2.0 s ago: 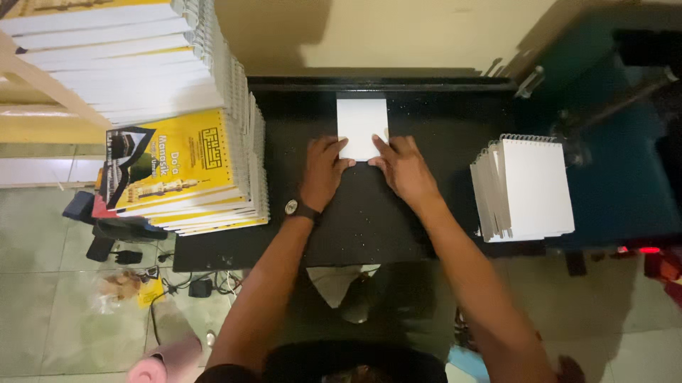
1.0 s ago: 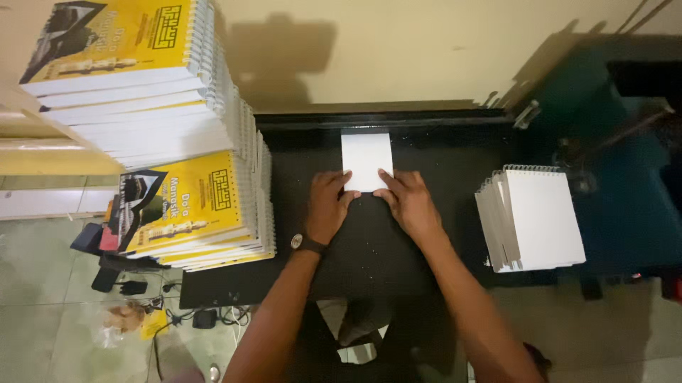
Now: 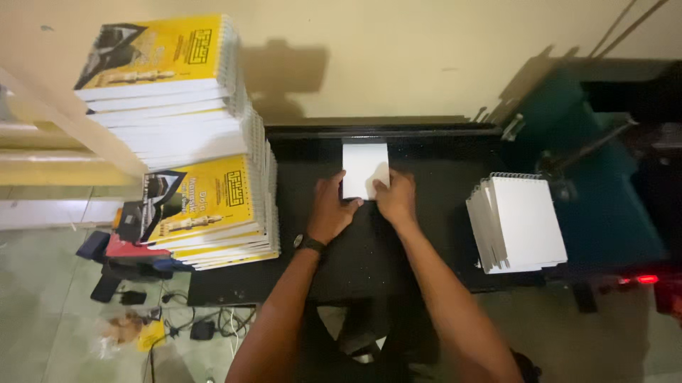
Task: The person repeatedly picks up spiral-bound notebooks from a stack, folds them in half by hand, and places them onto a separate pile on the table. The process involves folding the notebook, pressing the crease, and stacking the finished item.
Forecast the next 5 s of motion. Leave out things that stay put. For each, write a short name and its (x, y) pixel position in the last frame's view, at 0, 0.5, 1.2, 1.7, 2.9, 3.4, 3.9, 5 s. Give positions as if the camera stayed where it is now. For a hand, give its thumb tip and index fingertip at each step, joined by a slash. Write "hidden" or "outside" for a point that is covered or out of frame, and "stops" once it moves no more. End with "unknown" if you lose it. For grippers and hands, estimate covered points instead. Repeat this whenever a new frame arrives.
spiral notebook with yellow cover: (365, 170) (361, 212) (354, 267) (346, 273) (347, 289) (344, 282) (345, 275) (346, 269)
left hand: (361, 200)/(343, 173) (393, 240)/(323, 183) (389, 287)/(346, 243) (381, 296)/(352, 250) (385, 306)/(366, 271) (381, 298)/(368, 262) (381, 293)/(356, 254) (378, 285)/(345, 245)
right hand: (374, 183)/(383, 174) (377, 252)/(391, 231) (378, 268)/(382, 264) (370, 263)/(374, 258) (369, 279)/(392, 281) (376, 274)/(391, 280) (379, 276)/(381, 267) (383, 279)/(390, 275)

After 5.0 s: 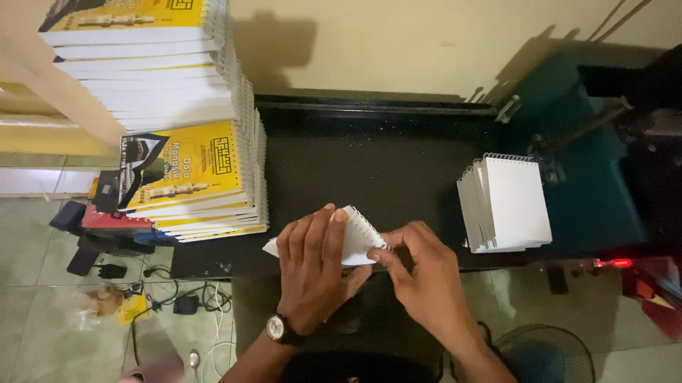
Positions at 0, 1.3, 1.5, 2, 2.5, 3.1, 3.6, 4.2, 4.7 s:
spiral notebook with yellow cover: (339, 240) (349, 272) (347, 271) (357, 309) (340, 306) (361, 224) (363, 261) (183, 159) (180, 156)
left hand: (371, 256)/(339, 215) (341, 264)/(373, 227) (332, 257)/(373, 228) (337, 325)/(395, 307) (311, 312)/(366, 285) (351, 230)/(348, 212) (334, 275)/(329, 252) (123, 159)/(81, 136) (148, 164)/(126, 141)
right hand: (375, 252)/(382, 248) (357, 340)/(367, 284) (371, 322)/(371, 289) (437, 198)/(443, 193) (374, 299)/(363, 280) (371, 224)/(374, 200) (380, 240)/(379, 229) (237, 156)/(241, 140) (239, 173)/(241, 141)

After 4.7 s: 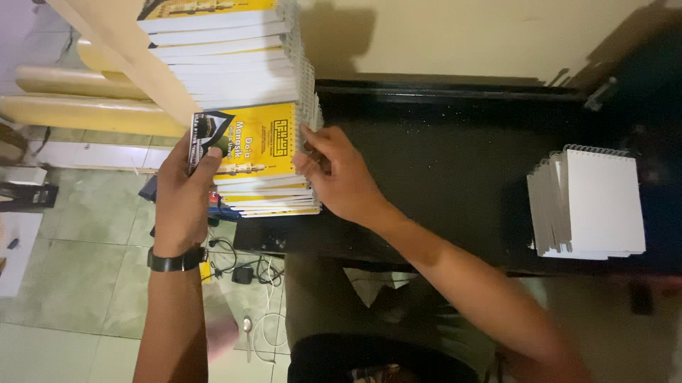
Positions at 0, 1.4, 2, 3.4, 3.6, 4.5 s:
spiral notebook with yellow cover: (604, 201) (453, 278) (440, 295) (435, 227) (431, 240) (420, 201)
left hand: (222, 147)/(205, 125) (433, 257)/(436, 243) (420, 285)/(412, 278) (416, 238)/(420, 219) (412, 238)/(403, 218) (397, 241)/(396, 214)
right hand: (299, 158)/(302, 127) (466, 262)/(470, 240) (442, 267)/(435, 251) (460, 200)/(455, 172) (437, 241)/(429, 198) (420, 247)/(438, 209)

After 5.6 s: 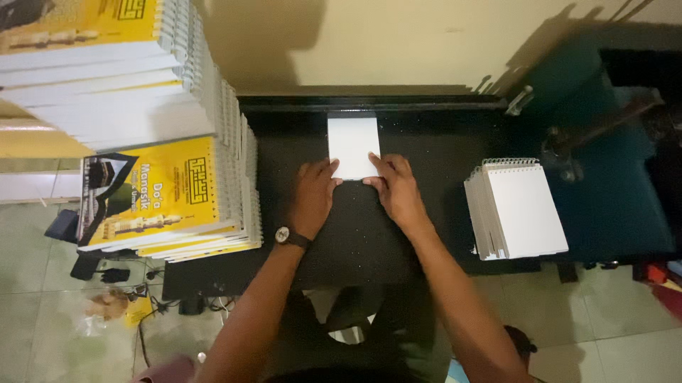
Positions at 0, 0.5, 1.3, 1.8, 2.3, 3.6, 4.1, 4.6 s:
spiral notebook with yellow cover: (354, 147) (354, 147) (354, 150) (351, 164) (368, 216) (354, 223) stops
left hand: (342, 176)/(339, 160) (343, 174)/(338, 157) (342, 178)/(339, 160) (335, 198)/(325, 173) (345, 225)/(335, 209) (342, 232)/(339, 218) stops
right hand: (365, 178)/(370, 156) (369, 178)/(371, 158) (367, 177)/(371, 157) (364, 187)/(387, 161) (370, 230)/(390, 200) (350, 216)/(350, 212) (340, 217)/(345, 212) (343, 224)/(344, 220)

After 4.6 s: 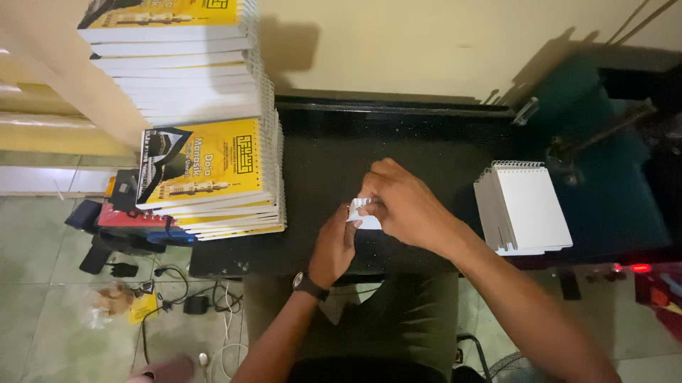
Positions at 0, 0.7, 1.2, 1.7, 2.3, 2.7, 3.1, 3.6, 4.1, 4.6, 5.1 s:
spiral notebook with yellow cover: (372, 214) (377, 211) (378, 213) (378, 211) (380, 212) (381, 211) (374, 225) (360, 269) (382, 335) (363, 287) (362, 221)
left hand: (357, 218)/(359, 211) (359, 220)/(358, 208) (360, 221)/(356, 209) (357, 220)/(358, 212) (360, 220)/(358, 208) (361, 219)/(353, 203) (370, 207)/(377, 199) (366, 284)/(375, 245) (339, 363)/(409, 341) (320, 287)/(363, 282) (333, 230)/(323, 208)
right hand: (365, 205)/(366, 202) (371, 204)/(372, 201) (378, 205)/(380, 199) (386, 205)/(391, 198) (398, 205)/(405, 199) (397, 206)/(399, 198) (393, 267)/(398, 202) (432, 290)/(417, 284) (371, 211)/(366, 206) (392, 273)/(388, 259) (389, 225)/(393, 211)

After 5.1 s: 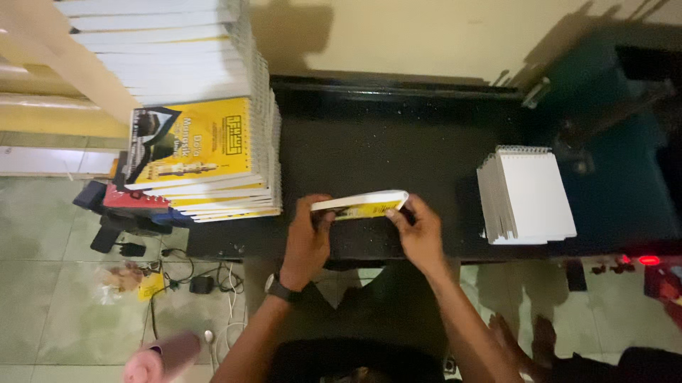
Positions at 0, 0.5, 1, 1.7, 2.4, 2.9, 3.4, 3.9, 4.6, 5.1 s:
spiral notebook with yellow cover: (360, 205) (349, 199) (236, 173) (157, 121) (181, 133) stops
white spiral notebook: (537, 195) (537, 195) (537, 195) (537, 195) (537, 195) (537, 195) (514, 214) (375, 259) (366, 287) (387, 199)
left hand: (331, 213)/(322, 191) (348, 243)/(332, 227) (216, 248)/(175, 215) (102, 175)/(76, 146) (167, 175)/(104, 137) (161, 178)/(102, 139) (337, 256)/(339, 241) (365, 243)/(371, 216) (360, 277)/(351, 274) (409, 247)/(371, 218)
right hand: (388, 210)/(393, 195) (366, 225)/(375, 198) (304, 184)/(306, 128) (221, 85)/(231, 67) (211, 158)/(245, 98) (429, 221)/(471, 152) (503, 261)/(495, 221) (392, 256)/(399, 225) (373, 263)/(367, 246) (382, 202)/(389, 190)

